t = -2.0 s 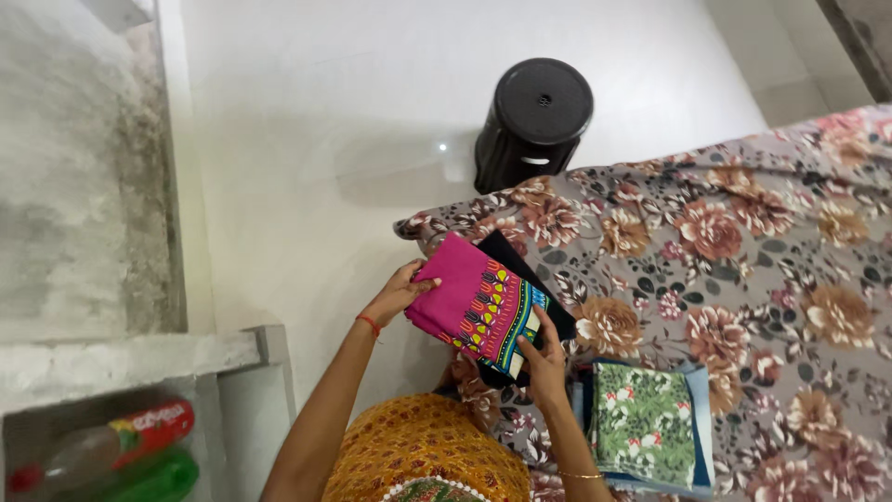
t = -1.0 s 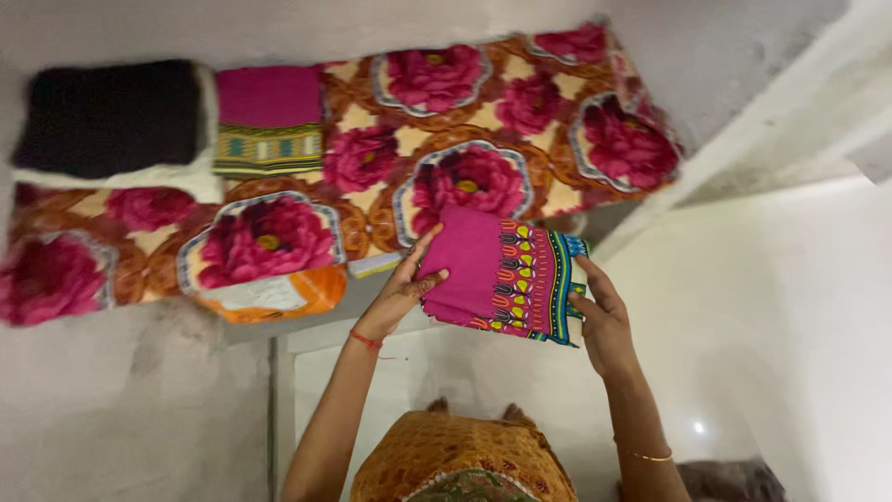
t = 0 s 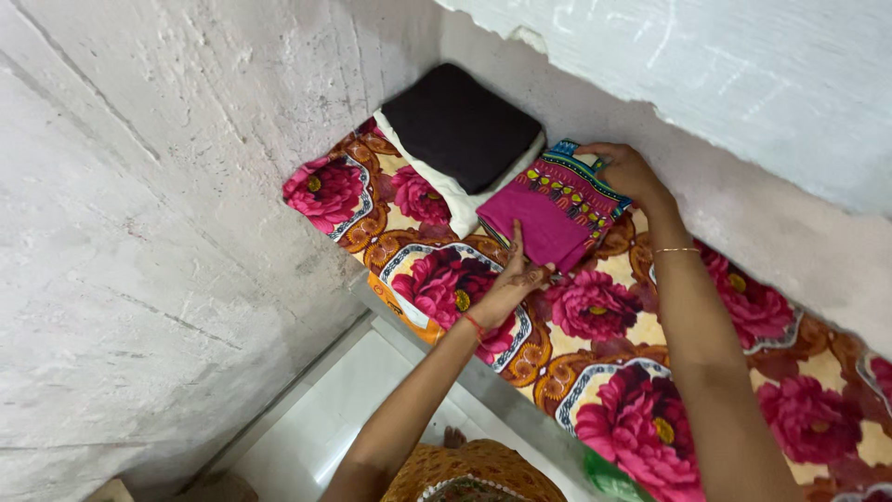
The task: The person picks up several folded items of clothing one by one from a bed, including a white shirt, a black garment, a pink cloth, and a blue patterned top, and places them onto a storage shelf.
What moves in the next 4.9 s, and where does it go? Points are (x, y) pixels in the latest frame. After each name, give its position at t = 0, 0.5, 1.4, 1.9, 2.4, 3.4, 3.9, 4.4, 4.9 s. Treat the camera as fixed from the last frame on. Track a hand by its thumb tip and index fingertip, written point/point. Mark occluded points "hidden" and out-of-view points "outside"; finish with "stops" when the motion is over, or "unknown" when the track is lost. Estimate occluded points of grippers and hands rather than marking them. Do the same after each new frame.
left hand: (551, 273)/(513, 225) (538, 263)/(529, 225) (555, 251)/(533, 212) (455, 301)/(415, 267) outside outside outside outside outside
right hand: (598, 179)/(578, 155) (589, 168)/(579, 152) (534, 183)/(545, 155) (456, 272)/(454, 234) outside/(270, 465) outside outside outside outside

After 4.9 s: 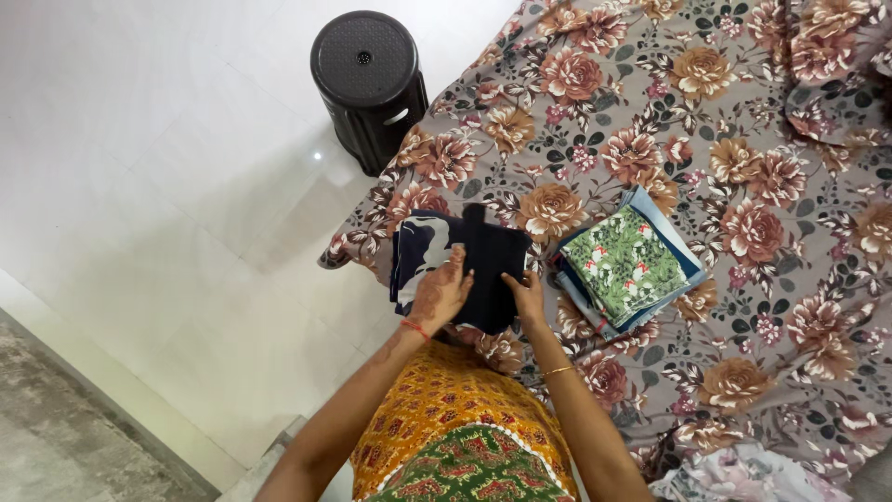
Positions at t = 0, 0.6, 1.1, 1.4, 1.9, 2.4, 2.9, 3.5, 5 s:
folded black garment: (488, 269) (587, 273) (533, 291) (571, 335) outside outside outside outside outside
left hand: (468, 274)/(460, 245) (566, 263)/(531, 248) (496, 257)/(484, 220) (537, 276)/(534, 247) outside/(755, 490) outside outside outside outside
right hand: (505, 275)/(514, 275) (579, 286)/(548, 256) (603, 314)/(585, 299) (656, 397)/(651, 362) outside outside outside outside outside

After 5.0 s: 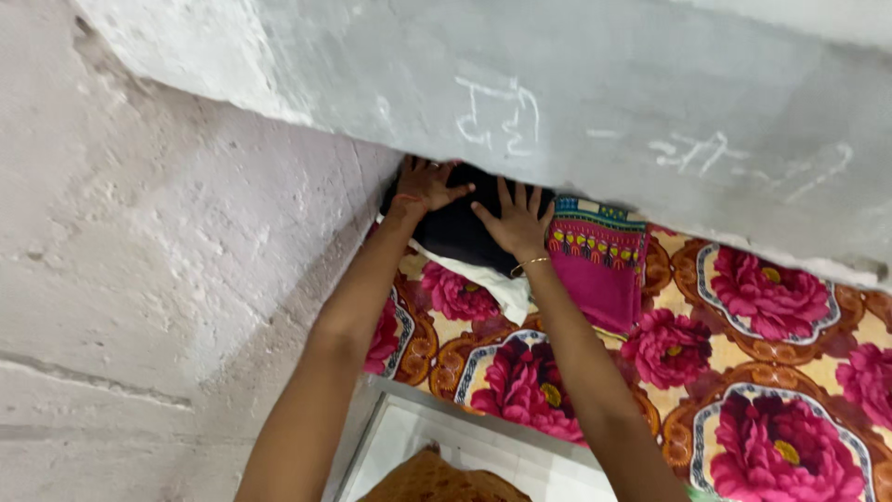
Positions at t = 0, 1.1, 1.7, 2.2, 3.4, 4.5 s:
left hand: (473, 190)/(455, 158) outside outside outside outside outside
right hand: (473, 210)/(503, 179) outside outside outside outside outside

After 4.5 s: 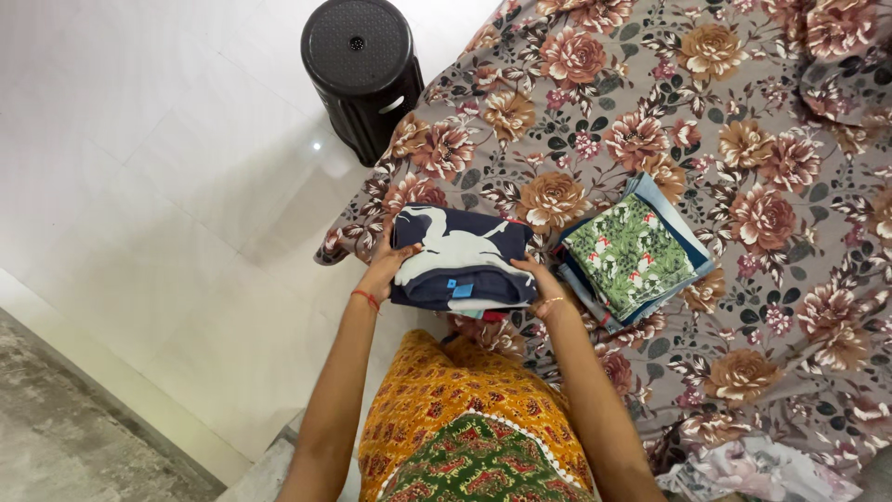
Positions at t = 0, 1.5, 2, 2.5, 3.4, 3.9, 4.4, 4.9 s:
navy T-shirt with white graphic: (461, 258) outside outside outside outside outside outside outside
left hand: (416, 248)/(394, 221) (614, 465)/(674, 427) outside outside outside outside outside outside
right hand: (513, 261)/(517, 250) outside outside outside outside outside outside outside

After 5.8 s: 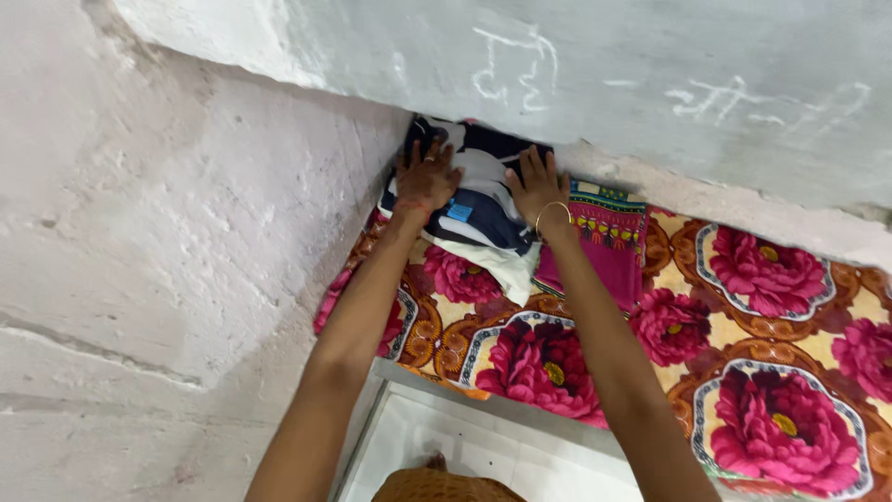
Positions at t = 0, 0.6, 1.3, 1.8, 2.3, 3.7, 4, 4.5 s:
left hand: (463, 173)/(448, 144) (625, 370)/(612, 316) outside outside outside outside outside outside
right hand: (507, 175)/(524, 151) (644, 384)/(680, 352) outside outside outside outside outside outside

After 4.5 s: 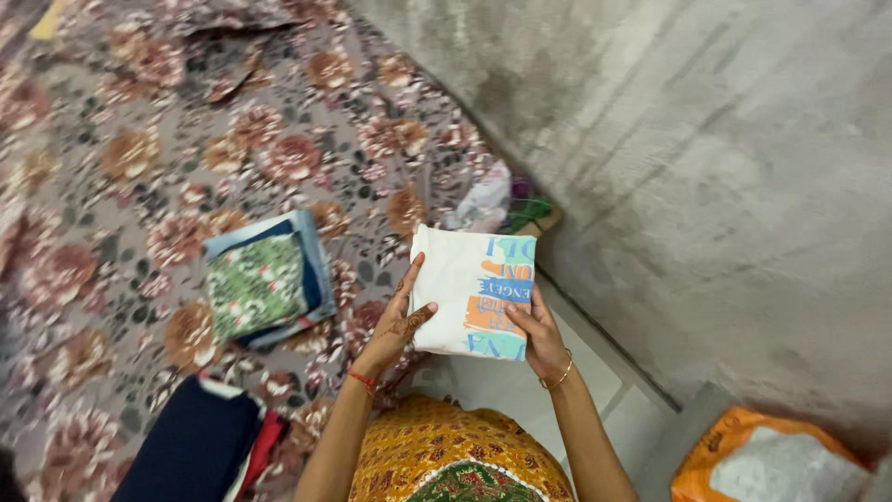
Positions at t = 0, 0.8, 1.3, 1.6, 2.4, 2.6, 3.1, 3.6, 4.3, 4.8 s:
white shirt with colorful lettering: (474, 293) (862, 466) outside outside outside outside outside outside outside hidden
left hand: (439, 309)/(423, 257) (891, 426)/outside outside outside outside outside outside outside outside outside
right hand: (509, 308)/(512, 278) outside outside outside outside outside outside outside outside outside

